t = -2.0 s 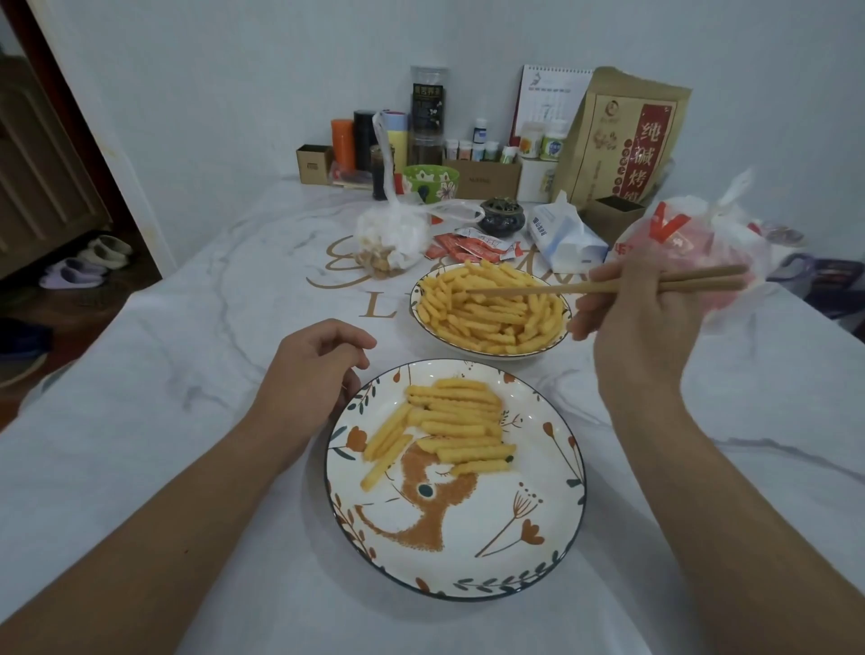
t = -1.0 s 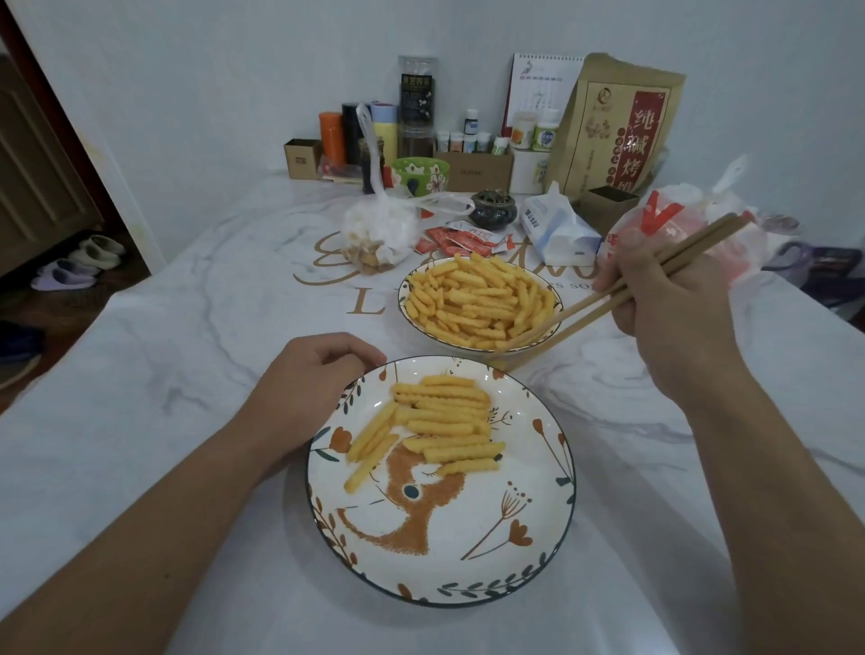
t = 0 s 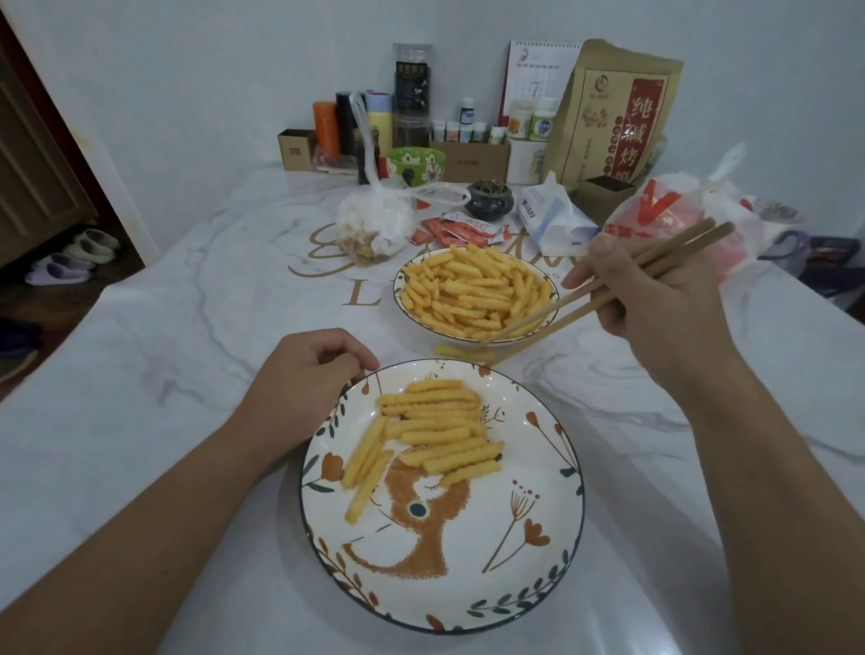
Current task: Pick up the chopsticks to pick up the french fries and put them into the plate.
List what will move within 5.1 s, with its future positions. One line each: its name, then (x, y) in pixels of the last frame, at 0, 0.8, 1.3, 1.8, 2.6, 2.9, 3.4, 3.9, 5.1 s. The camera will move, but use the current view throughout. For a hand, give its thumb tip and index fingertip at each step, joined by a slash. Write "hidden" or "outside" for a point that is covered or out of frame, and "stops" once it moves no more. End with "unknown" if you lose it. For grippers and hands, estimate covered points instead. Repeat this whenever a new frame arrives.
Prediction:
pair of wooden chopsticks: (604, 292) (582, 297) (591, 222) (534, 271) (525, 264) (530, 254) (612, 185) (625, 185) (494, 250)
white plate with cat and flower pattern: (442, 494) (446, 494) (442, 485) (450, 463) (452, 463) (453, 460) (445, 469) (445, 469) (434, 417)
bowl of french fries: (476, 293) (476, 293) (476, 293) (476, 293) (476, 293) (476, 293) (482, 287) (542, 285) (536, 284)
crinkle-cut french fry: (464, 354) (472, 360) (443, 322) (476, 403) (477, 420) (473, 413) (466, 401) stops
left hand: (347, 363)/(377, 371) (358, 361)/(387, 372) (373, 361)/(334, 388) (381, 331)/(373, 359) (375, 330)/(381, 356) (377, 330)/(369, 360) (399, 297)/(418, 303) (449, 284)/(464, 286) (344, 304)/(367, 312)
right hand: (597, 233)/(571, 278) (570, 234)/(547, 301) (622, 117)/(587, 200) (517, 180)/(520, 260) (476, 233)/(505, 284) (493, 210)/(515, 269) (636, 144)/(628, 169) (659, 134)/(634, 171) (503, 144)/(489, 230)

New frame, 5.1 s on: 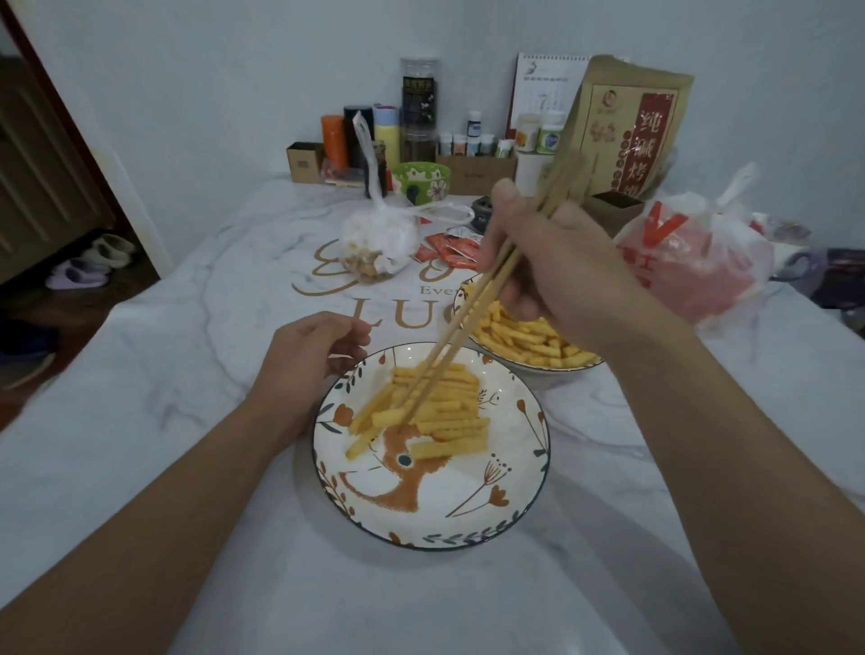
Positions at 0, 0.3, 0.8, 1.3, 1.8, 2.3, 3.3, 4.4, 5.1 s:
pair of wooden chopsticks: (489, 288) (472, 307) (561, 219) (607, 212) (596, 206) (531, 269) (586, 250) (574, 306) (542, 345)
crinkle-cut french fry: (401, 416) (401, 439) (407, 443) stops
long crinkle-cut french fry: hidden hidden hidden hidden (473, 305) (482, 450) (462, 463) stops
left hand: (344, 329)/(366, 338) (347, 331)/(371, 340) (353, 331)/(379, 346) (352, 330)/(379, 345) (352, 331)/(380, 345) (351, 333)/(380, 345) (353, 338)/(381, 345) (358, 331)/(381, 347) (355, 333)/(373, 344)
right hand: (498, 183)/(484, 268) (460, 220)/(463, 296) (577, 146)/(543, 215) (619, 137)/(582, 206) (633, 117)/(575, 201) (518, 145)/(512, 250) (621, 186)/(579, 238) (589, 260)/(554, 294) (594, 265)/(556, 326)

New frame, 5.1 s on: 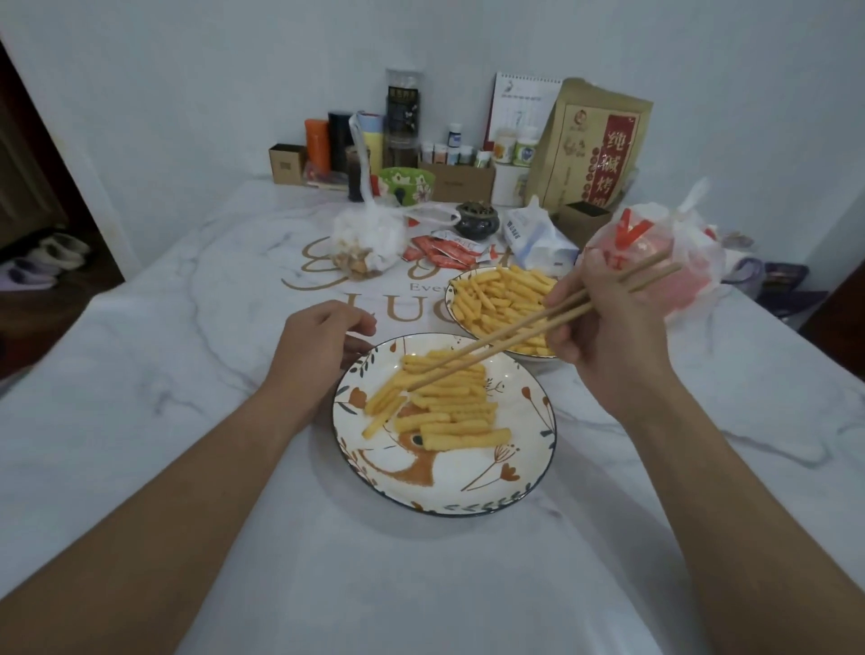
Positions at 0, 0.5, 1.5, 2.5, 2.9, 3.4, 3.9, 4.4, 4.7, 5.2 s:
pair of wooden chopsticks: (538, 325) (582, 293) (571, 297) (614, 290) (569, 294) (521, 347) (619, 286) (590, 293) (543, 346) (622, 282)
short french fry: hidden (448, 313) (438, 367) stops
crinkle-cut french fry: hidden hidden hidden hidden (472, 293) (402, 425) stops
crinkle-cut french fry: hidden hidden hidden hidden hidden hidden hidden (469, 302) (411, 440) (397, 452)
right hand: (583, 254)/(552, 306) (633, 246)/(586, 287) (589, 261)/(558, 291) (650, 244)/(607, 277) (603, 254)/(559, 286) (569, 264)/(534, 329) (657, 242)/(603, 277) (633, 254)/(579, 286) (589, 257)/(557, 321) (663, 243)/(617, 277)

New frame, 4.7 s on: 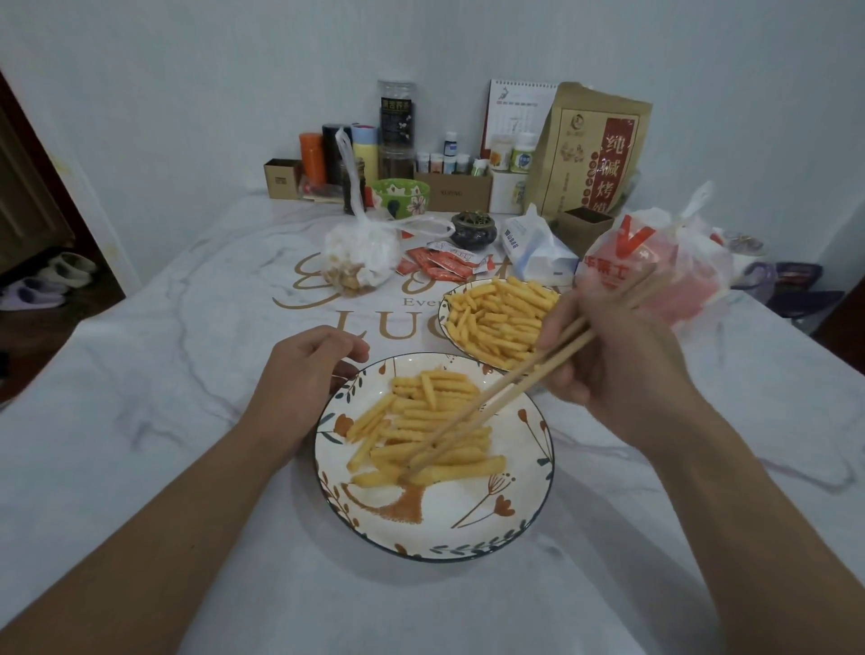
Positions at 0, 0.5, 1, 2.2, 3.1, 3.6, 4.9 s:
pair of wooden chopsticks: (534, 371) (620, 299) (600, 307) (641, 302) (639, 307) (583, 364) (629, 300)
crinkle-cut french fry: (399, 473) (383, 485) stops
crinkle-cut french fry: hidden hidden hidden hidden (538, 339) (455, 477) (458, 480)
right hand: (581, 276)/(548, 345) (662, 256)/(614, 293) (639, 271)/(592, 300) (673, 252)/(635, 284) (659, 246)/(623, 292) (630, 261)/(595, 335) (698, 239)/(642, 289)

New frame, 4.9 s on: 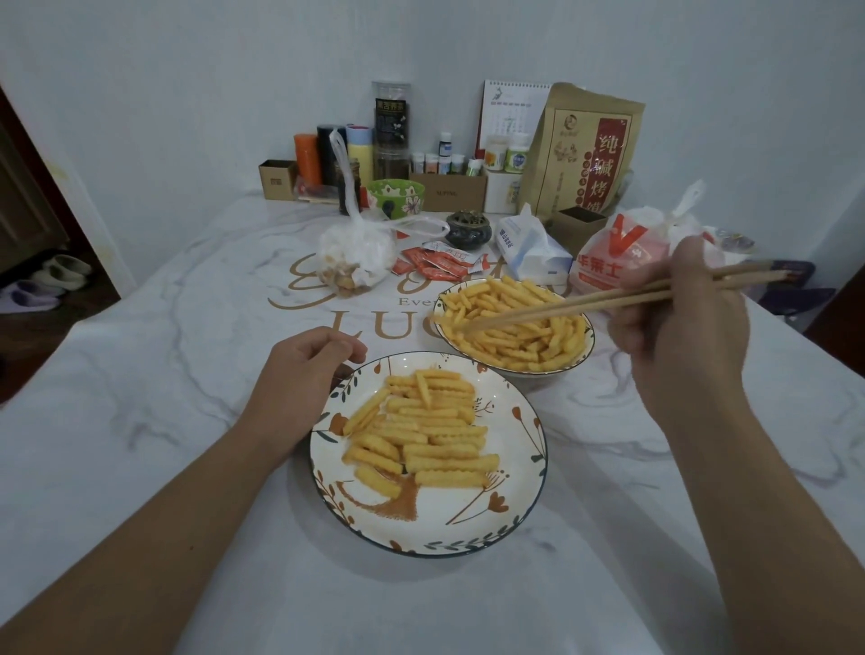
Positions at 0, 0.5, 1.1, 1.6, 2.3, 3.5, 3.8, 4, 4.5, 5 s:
pair of wooden chopsticks: (619, 297) (579, 358) (602, 302) (558, 360) (542, 389) (614, 303) (641, 298) (636, 299) (645, 289) (560, 380)
crinkle-cut french fry: (457, 325) (462, 486) stops
extra-long french fry: hidden hidden (513, 301) (432, 454) (437, 493) (443, 498) stops
thick crinkle-cut french fry: hidden hidden hidden hidden hidden hidden hidden hidden (485, 292) (437, 521)
right hand: (687, 237)/(631, 286) (603, 276)/(599, 330) (623, 264)/(593, 305) (614, 262)/(584, 323) (556, 305)/(553, 358) (637, 255)/(605, 297) (688, 249)/(632, 287) (668, 255)/(624, 293) (711, 241)/(651, 280) (564, 297)/(578, 345)

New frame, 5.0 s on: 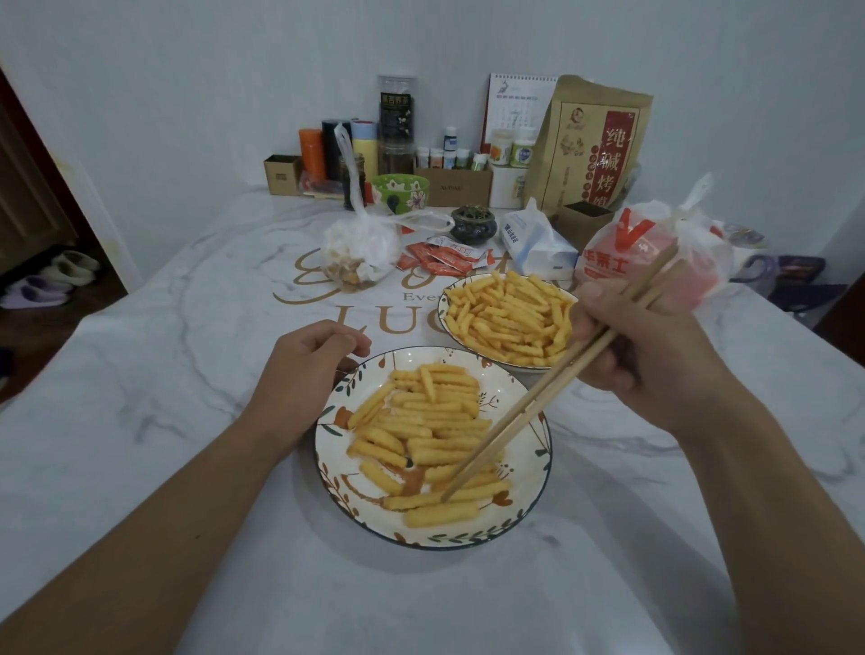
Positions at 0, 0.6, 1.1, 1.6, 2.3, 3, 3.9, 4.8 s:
pair of wooden chopsticks: (565, 374) (643, 284) (639, 297) (574, 314) (502, 376) (560, 262) (612, 306) (547, 246)
crinkle-cut french fry: hidden hidden hidden (412, 359) (370, 479) stops
short french fry: hidden hidden hidden hidden hidden (477, 284) (493, 414) (493, 414)
right hand: (569, 291)/(584, 339) (676, 240)/(639, 277) (664, 257)/(620, 310) (639, 242)/(601, 293) (525, 295)/(512, 353) (592, 218)/(556, 254) (642, 225)/(610, 290) (575, 199)/(553, 233)

